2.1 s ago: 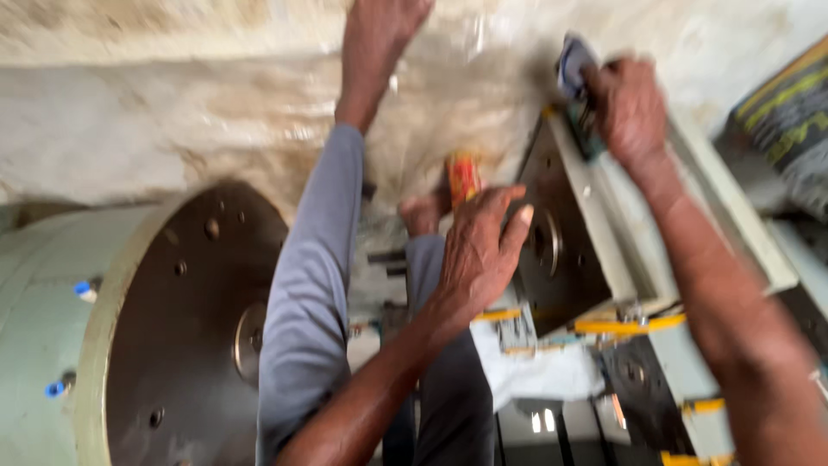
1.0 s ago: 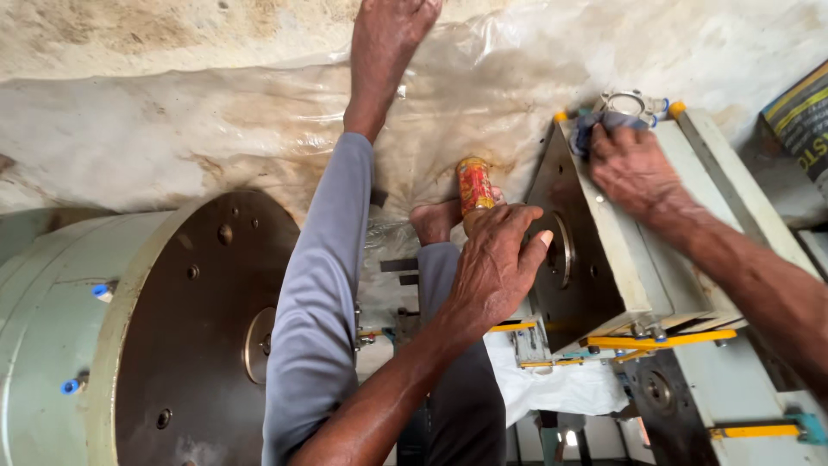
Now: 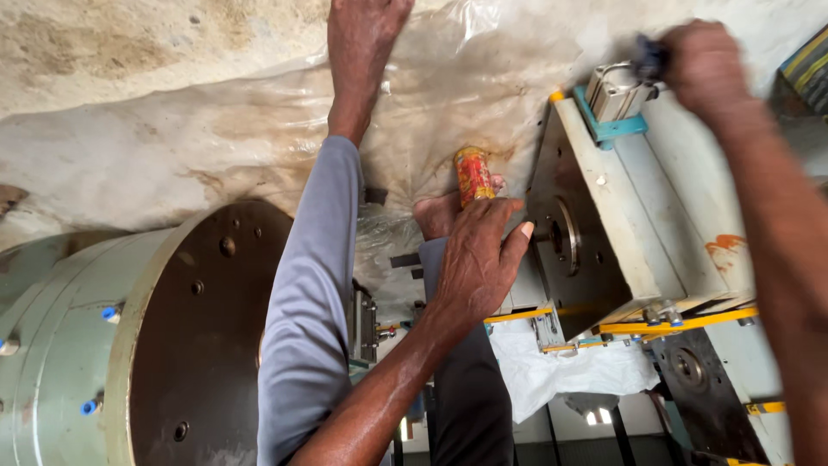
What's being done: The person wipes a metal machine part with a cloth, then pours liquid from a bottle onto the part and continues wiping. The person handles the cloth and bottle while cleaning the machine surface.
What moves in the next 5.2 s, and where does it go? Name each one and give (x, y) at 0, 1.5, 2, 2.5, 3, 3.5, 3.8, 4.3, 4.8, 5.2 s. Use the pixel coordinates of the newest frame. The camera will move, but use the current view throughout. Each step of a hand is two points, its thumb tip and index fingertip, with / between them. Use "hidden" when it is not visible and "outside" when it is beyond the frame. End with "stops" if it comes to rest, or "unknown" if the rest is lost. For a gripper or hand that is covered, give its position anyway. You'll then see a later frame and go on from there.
blue-grey wiping cloth: (651, 58) (557, 110) (580, 129) (575, 138) (549, 112) (596, 198) (646, 232) (608, 205) (622, 246) (585, 295)
left hand: (527, 228)/(518, 204) (524, 216)/(513, 194) (510, 193)/(500, 172) (513, 196)/(505, 174) (498, 209)/(495, 182) (494, 202)/(493, 183) (487, 211)/(484, 193) (478, 207)/(473, 188) (467, 210)/(458, 191) (487, 226)/(480, 207)
right hand: (659, 52)/(657, 48) (547, 145)/(556, 121) (569, 177)/(574, 147) (573, 182)/(578, 164) (542, 143)/(549, 97) (610, 236)/(598, 197) (659, 273)/(627, 235) (621, 230)/(598, 209) (634, 277)/(613, 259) (569, 321)/(578, 291)

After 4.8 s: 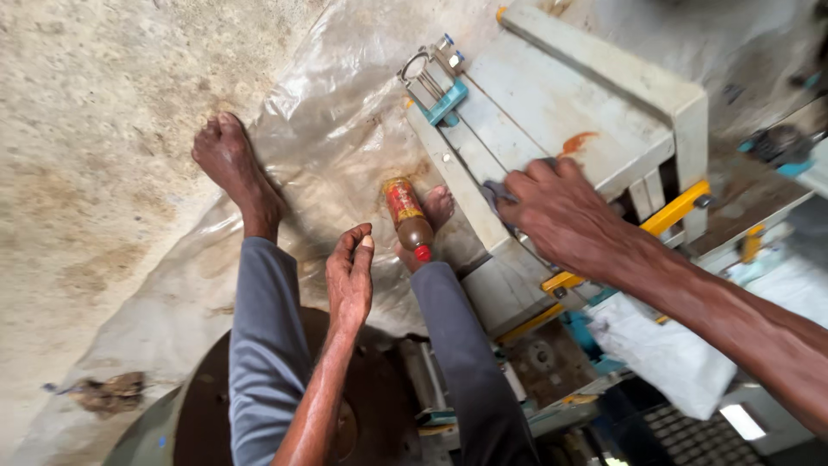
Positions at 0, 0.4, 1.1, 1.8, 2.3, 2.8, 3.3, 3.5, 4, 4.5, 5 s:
blue-grey wiping cloth: (505, 197) (522, 257) (472, 245) (481, 314) (447, 304) (475, 315) (551, 314) (535, 256) (521, 238) (540, 254) (555, 213)
left hand: (367, 240)/(366, 227) (400, 242)/(397, 228) (379, 208)/(378, 200) (427, 273)/(428, 280) (427, 297)/(417, 290) (471, 339)/(481, 320) (419, 290)/(403, 287) (423, 297)/(409, 285) (429, 295)/(418, 279) (432, 293)/(421, 278) (434, 289)/(423, 271)
right hand: (532, 219)/(508, 212) (525, 289)/(507, 257) (457, 279)/(470, 245) (512, 323)/(498, 298) (481, 312)/(464, 290) (483, 328)/(477, 302) (555, 315)/(579, 305) (535, 278)/(550, 263) (505, 254)/(515, 228) (548, 282)/(559, 256) (550, 219)/(559, 204)

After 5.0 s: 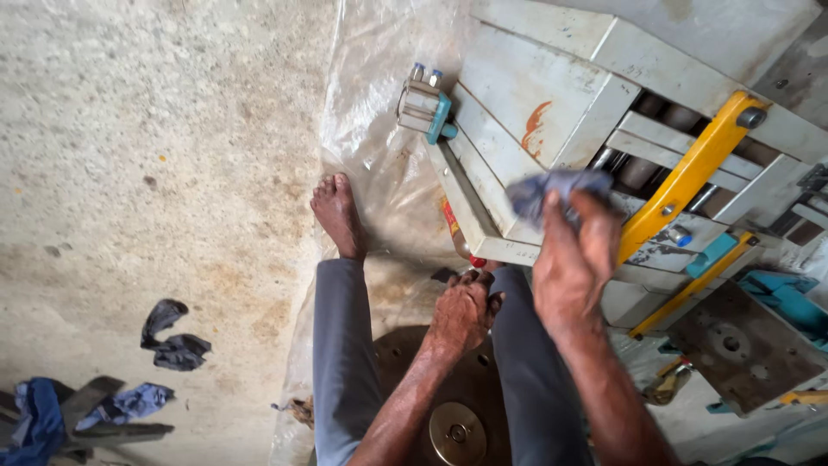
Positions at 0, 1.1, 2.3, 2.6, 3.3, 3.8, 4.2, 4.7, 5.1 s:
blue-grey wiping cloth: (554, 194) (537, 105) (656, 71) (600, 113) outside (767, 131) (702, 190) (689, 188) (686, 168)
left hand: (498, 293)/(487, 276) (532, 301)/(519, 288) (515, 293)/(504, 278) (509, 292)/(498, 276) (492, 303)/(483, 289) (504, 310)/(496, 298) (481, 307)/(473, 293) (473, 340)/(466, 331) (654, 228)/(668, 188)
right hand: (552, 201)/(552, 184) (549, 80)/(551, 87) (694, 95)/(654, 59) (623, 135)/(592, 107) outside (752, 147)/(756, 125) (705, 198)/(718, 182) (681, 201)/(707, 181) (692, 173)/(708, 156)

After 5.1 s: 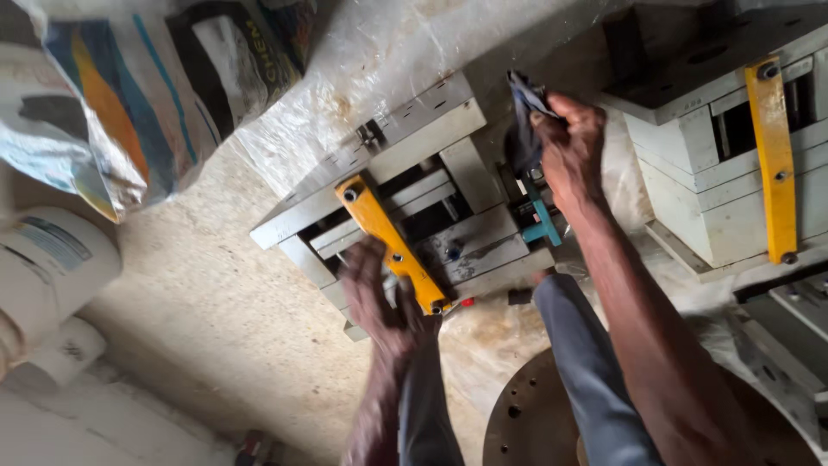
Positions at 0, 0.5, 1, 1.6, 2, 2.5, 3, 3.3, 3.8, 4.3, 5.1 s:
blue-grey wiping cloth: (524, 123) (474, 118) (471, 111) (488, 169) (483, 184) (390, 207) (405, 236) (538, 320) outside outside outside
left hand: (405, 271)/(384, 244) (392, 218)/(340, 172) (399, 224)/(359, 180) (410, 210)/(376, 163) (413, 211)/(363, 153) (441, 421)/(419, 387) (409, 425)/(396, 406) (363, 435)/(356, 419) (272, 465)/(274, 444) outside/(264, 457) outside
right hand: (540, 118)/(532, 97) (468, 106)/(469, 109) (453, 95)/(449, 99) (505, 199)/(495, 195) (509, 210)/(489, 186) (429, 227)/(405, 214) (402, 239)/(392, 230) (542, 302)/(533, 285) outside outside outside

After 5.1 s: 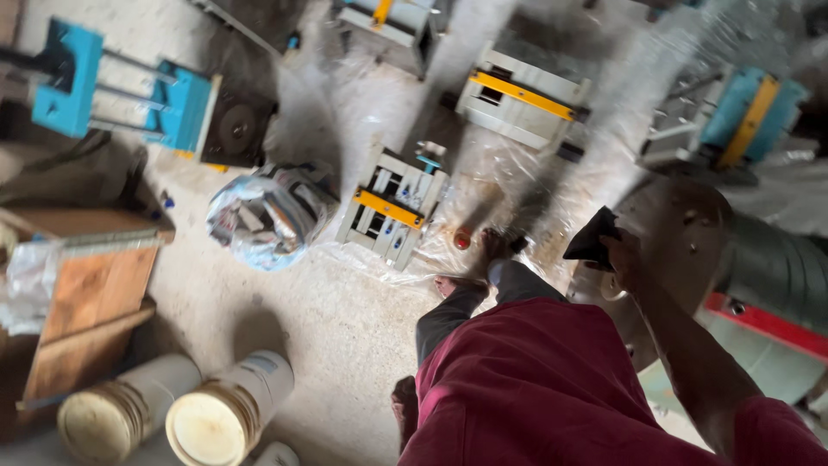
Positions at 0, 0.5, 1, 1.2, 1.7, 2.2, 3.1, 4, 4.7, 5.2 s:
blue-grey wiping cloth: (594, 241) (589, 325) (562, 394) (570, 406) (599, 371) (637, 372) (649, 334) (429, 200) (490, 154) (490, 148)
small dark sandpaper piece: (517, 243) (517, 243) (517, 243) (517, 243) (517, 243) (517, 243) (517, 243) (517, 243) (516, 259) (533, 234)
left hand: (409, 367)/(410, 369) (367, 312)/(368, 309) (352, 379)/(352, 378) (354, 374)/(356, 373) (360, 357)/(360, 353) (402, 355)/(399, 351) (557, 301)/(558, 268) (430, 211)/(420, 207) (486, 160)/(477, 156) (484, 170)/(472, 159)
right hand: (591, 234)/(591, 224) (592, 319)/(595, 306) (565, 390)/(572, 379) (576, 401)/(578, 395) (603, 372)/(609, 361) (648, 376)/(649, 361) (661, 341)/(672, 321) (625, 223)/(625, 212) (518, 255)/(529, 262) (538, 228)/(541, 227)

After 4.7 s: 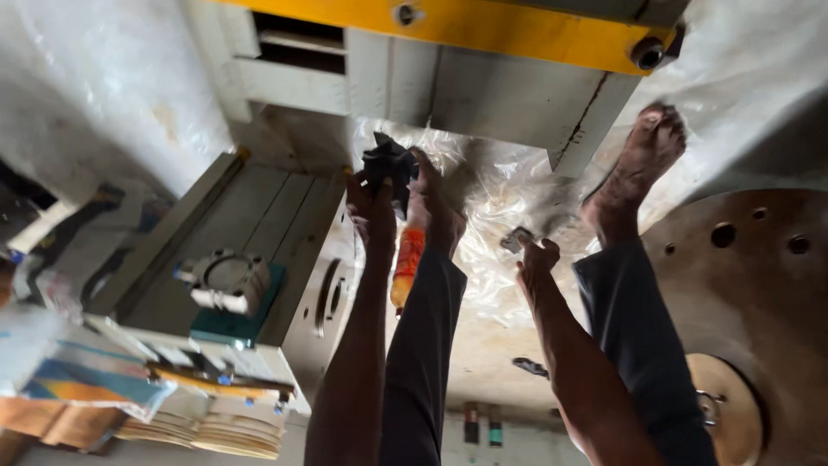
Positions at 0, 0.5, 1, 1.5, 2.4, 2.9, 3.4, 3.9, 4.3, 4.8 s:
blue-grey wiping cloth: (389, 166) (386, 142) (427, 154) hidden hidden hidden hidden hidden hidden hidden
small dark sandpaper piece: (516, 239) (543, 224) (616, 144) (565, 10) outside (573, 23) (654, 25) (528, 28) (479, 135) (520, 75)
left hand: (392, 146)/(370, 131) (398, 170)/(360, 144) (511, 322)/(503, 293) (567, 341)/(571, 308) (548, 366)/(554, 307) (537, 355)/(549, 313) (557, 350)/(563, 313) (536, 377)/(551, 327) (549, 392)/(561, 341) (580, 362)/(589, 323)
right hand: (521, 228)/(543, 229) (553, 201)/(561, 194) (616, 142)/(621, 122) (561, 84)/(582, 19) outside (580, 28)/(581, 10) (621, 48)/(643, 53) (501, 127)/(525, 78) (484, 144)/(504, 104) (491, 95)/(516, 71)

